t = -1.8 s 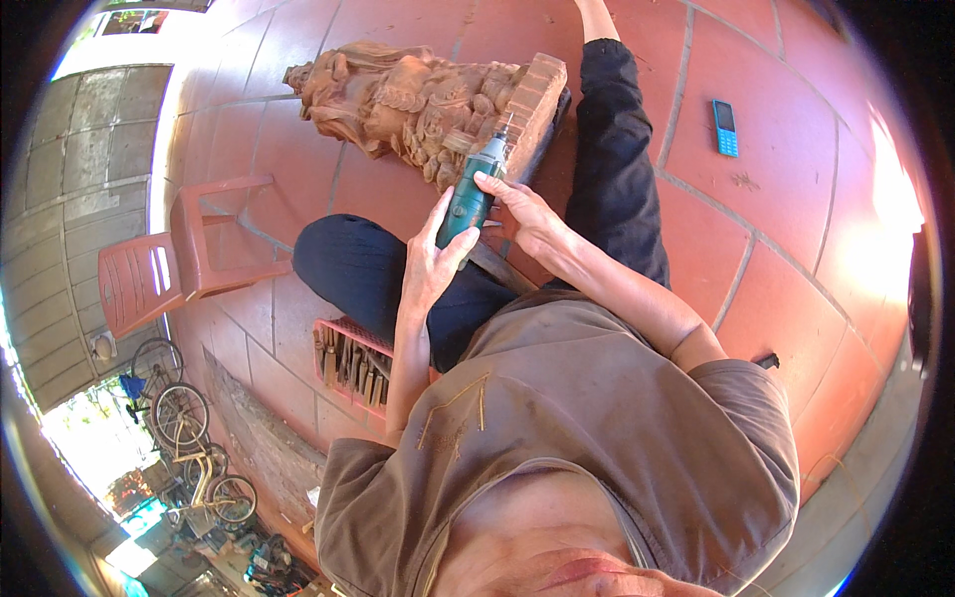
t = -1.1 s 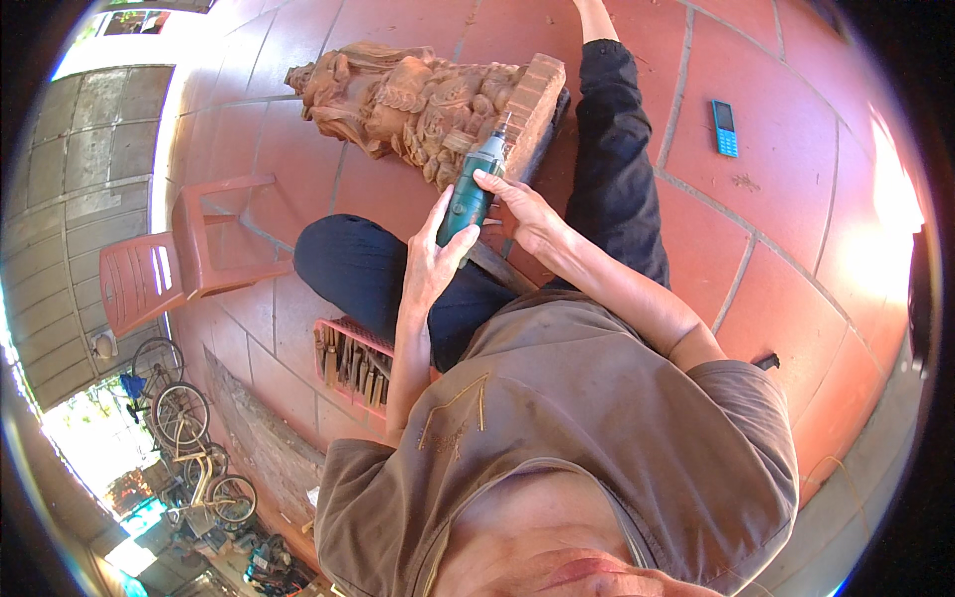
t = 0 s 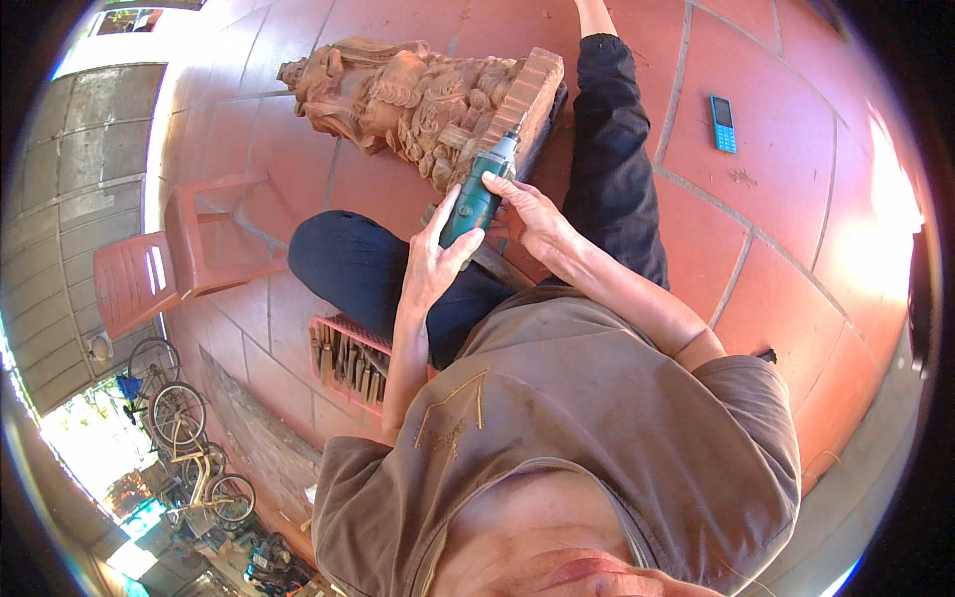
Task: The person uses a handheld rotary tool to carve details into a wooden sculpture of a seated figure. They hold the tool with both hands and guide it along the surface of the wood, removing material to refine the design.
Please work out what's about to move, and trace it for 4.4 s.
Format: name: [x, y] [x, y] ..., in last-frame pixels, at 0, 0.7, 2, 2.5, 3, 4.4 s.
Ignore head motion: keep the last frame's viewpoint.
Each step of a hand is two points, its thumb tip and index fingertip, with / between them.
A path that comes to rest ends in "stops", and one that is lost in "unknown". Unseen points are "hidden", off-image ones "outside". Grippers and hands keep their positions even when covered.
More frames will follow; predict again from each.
right hand: [486, 175]/[478, 185] [470, 169]/[465, 179] [476, 172]/[469, 180] [471, 170]/[466, 177] [481, 173]/[473, 181] [468, 169]/[465, 176]

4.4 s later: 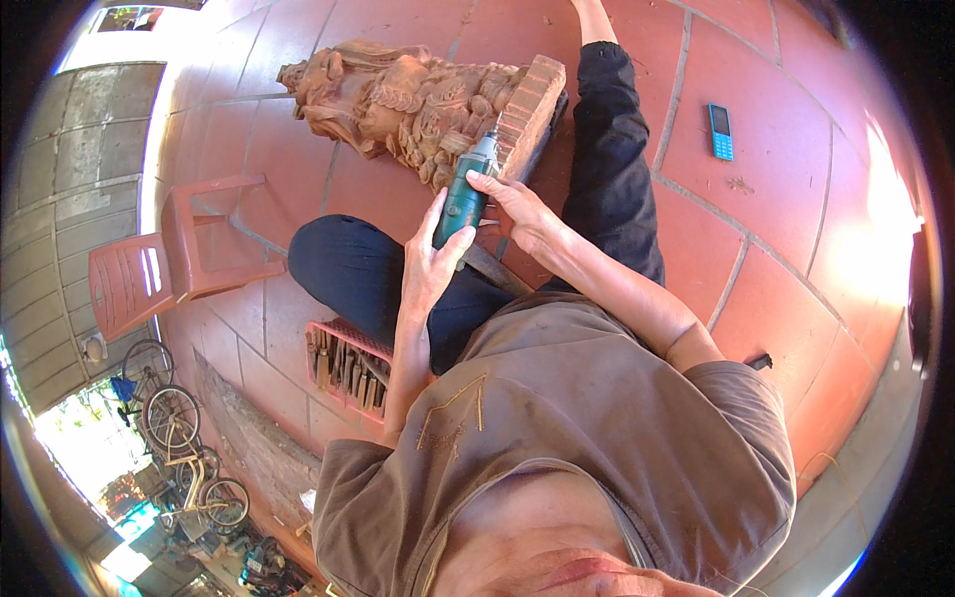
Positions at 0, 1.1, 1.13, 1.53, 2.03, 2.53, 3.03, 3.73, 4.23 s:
green rotary carving tool: [466, 190] [475, 184] [476, 182] [485, 177] [486, 178] [487, 177] [487, 177] [484, 174] [479, 172]
left hand: [469, 230]/[447, 195] [478, 226]/[451, 186] [480, 225]/[452, 183] [485, 218]/[461, 174] [487, 219]/[464, 173] [487, 219]/[466, 175] [489, 218]/[464, 173] [486, 214]/[463, 174] [481, 212]/[460, 174]
right hand: [470, 174]/[466, 181] [480, 167]/[470, 179] [482, 165]/[472, 178] [493, 159]/[479, 171] [495, 161]/[483, 169] [496, 161]/[483, 169] [497, 161]/[484, 169] [493, 157]/[479, 169] [489, 153]/[477, 168]

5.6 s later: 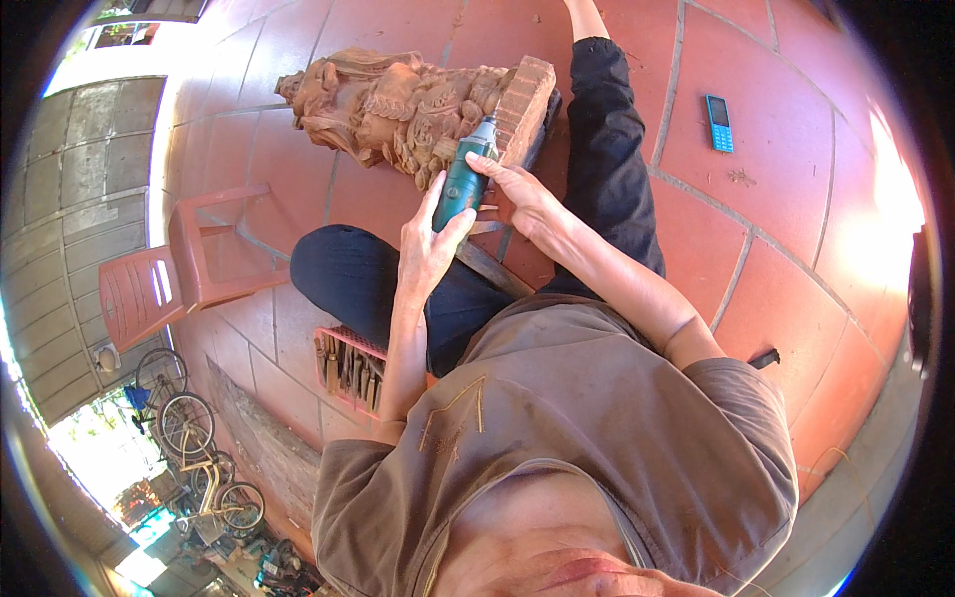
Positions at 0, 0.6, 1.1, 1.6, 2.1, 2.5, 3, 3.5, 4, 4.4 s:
green rotary carving tool: [466, 175] [471, 176] [483, 178] [477, 204] [461, 196] [477, 192] [481, 187] stops
left hand: [468, 212]/[445, 177] [475, 214]/[451, 180] [485, 220]/[459, 178] [482, 248]/[456, 200] [472, 245]/[435, 194] [486, 242]/[455, 191] [490, 235]/[460, 183] stops
right hand: [470, 155]/[465, 169] [477, 154]/[469, 169] [489, 160]/[480, 172] [482, 178]/[481, 184] [460, 166]/[459, 175] [482, 160]/[475, 173] [487, 158]/[480, 169] stops

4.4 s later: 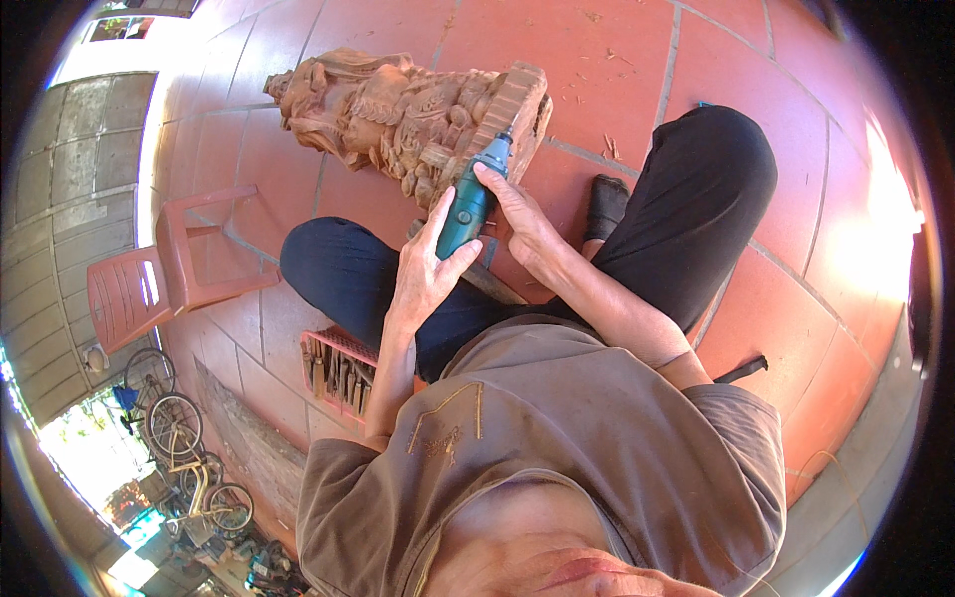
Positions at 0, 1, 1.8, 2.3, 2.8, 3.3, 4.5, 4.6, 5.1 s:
green rotary carving tool: [473, 196] [469, 196] [461, 193] [457, 191] [455, 188] [456, 184] [467, 198] stops
left hand: [476, 245]/[449, 191] [474, 243]/[445, 192] [466, 237]/[438, 188] [462, 235]/[434, 187] [460, 233]/[430, 186] [461, 230]/[432, 184] [470, 242]/[443, 192] stops
right hand: [480, 163]/[469, 177] [474, 166]/[467, 177] [467, 170]/[460, 180] [461, 173]/[455, 181] [459, 168]/[451, 180] [458, 167]/[451, 177] [471, 179]/[465, 186] stops

